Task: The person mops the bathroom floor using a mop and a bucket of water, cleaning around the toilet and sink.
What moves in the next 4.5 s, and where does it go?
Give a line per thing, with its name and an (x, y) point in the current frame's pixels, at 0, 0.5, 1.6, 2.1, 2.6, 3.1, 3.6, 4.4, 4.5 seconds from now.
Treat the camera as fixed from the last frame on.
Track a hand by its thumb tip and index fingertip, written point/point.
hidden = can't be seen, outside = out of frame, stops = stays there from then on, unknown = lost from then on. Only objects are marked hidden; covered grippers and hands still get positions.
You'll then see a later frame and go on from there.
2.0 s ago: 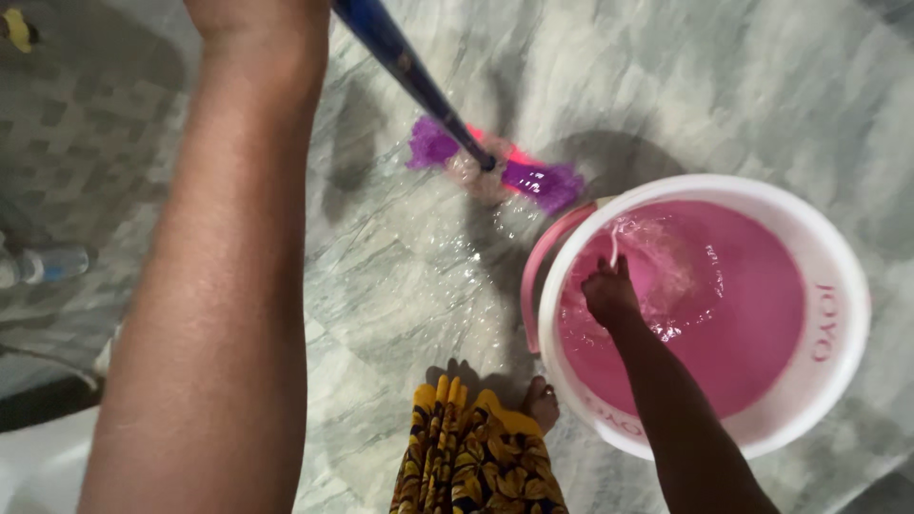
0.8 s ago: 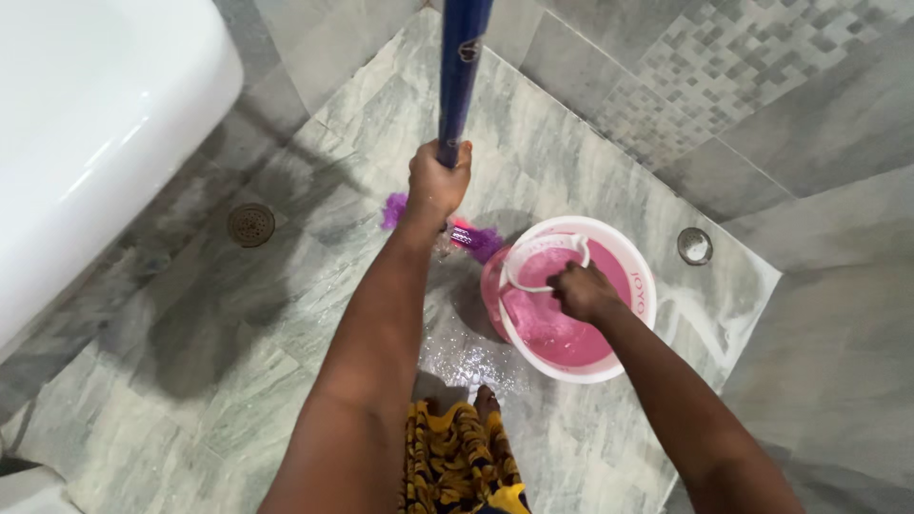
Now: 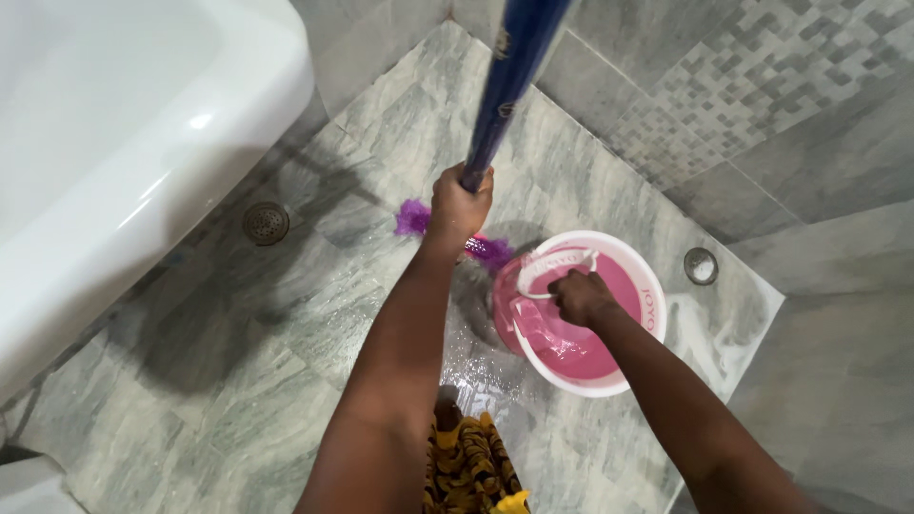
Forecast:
blue-handled mop with purple head: (478, 160) (420, 146) (358, 239) (364, 238) (360, 237) (361, 222) (335, 209) (328, 242) (329, 253)
pink plastic mug: (554, 277) (569, 264) (583, 218) (575, 232) (595, 275) (583, 293) (560, 361) stops
left hand: (490, 167)/(481, 173) (461, 163)/(457, 179) (424, 211)/(411, 238) (424, 211)/(409, 240) (427, 228)/(413, 231) (438, 226)/(424, 225) (407, 214)/(389, 207) (396, 245)/(377, 275) (396, 251)/(375, 283)
right hand: (561, 308)/(555, 302) (590, 291)/(581, 286) (554, 239)/(554, 230) (580, 263)/(571, 249) (625, 298)/(611, 292) (625, 315)/(618, 303) (656, 357)/(648, 341) (543, 311)/(536, 295) (528, 310)/(519, 294)

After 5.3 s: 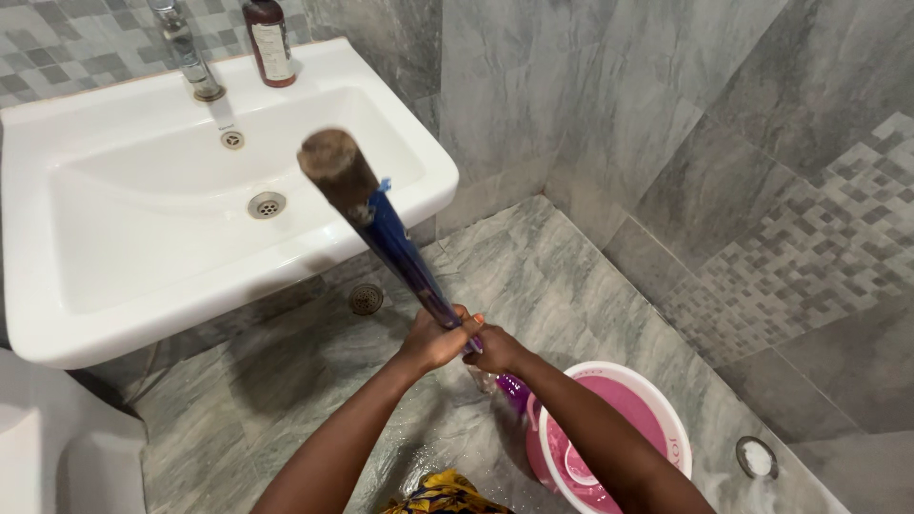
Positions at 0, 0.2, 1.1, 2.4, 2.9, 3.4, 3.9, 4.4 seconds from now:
blue-handled mop with purple head: (436, 304) (432, 306) (358, 333) (397, 359) (402, 375) (400, 384) (306, 399) outside
left hand: (480, 319)/(470, 337) (475, 327)/(460, 347) (380, 374)/(371, 386) (382, 429)/(371, 423) (398, 442)/(385, 440) (401, 462)/(397, 449) (312, 473)/(307, 459) outside
right hand: (465, 360)/(462, 336) (455, 367)/(454, 347) (392, 399)/(401, 385) (388, 440)/(391, 420) (381, 459)/(396, 446) (382, 459)/(378, 428) (314, 505)/(319, 484) outside

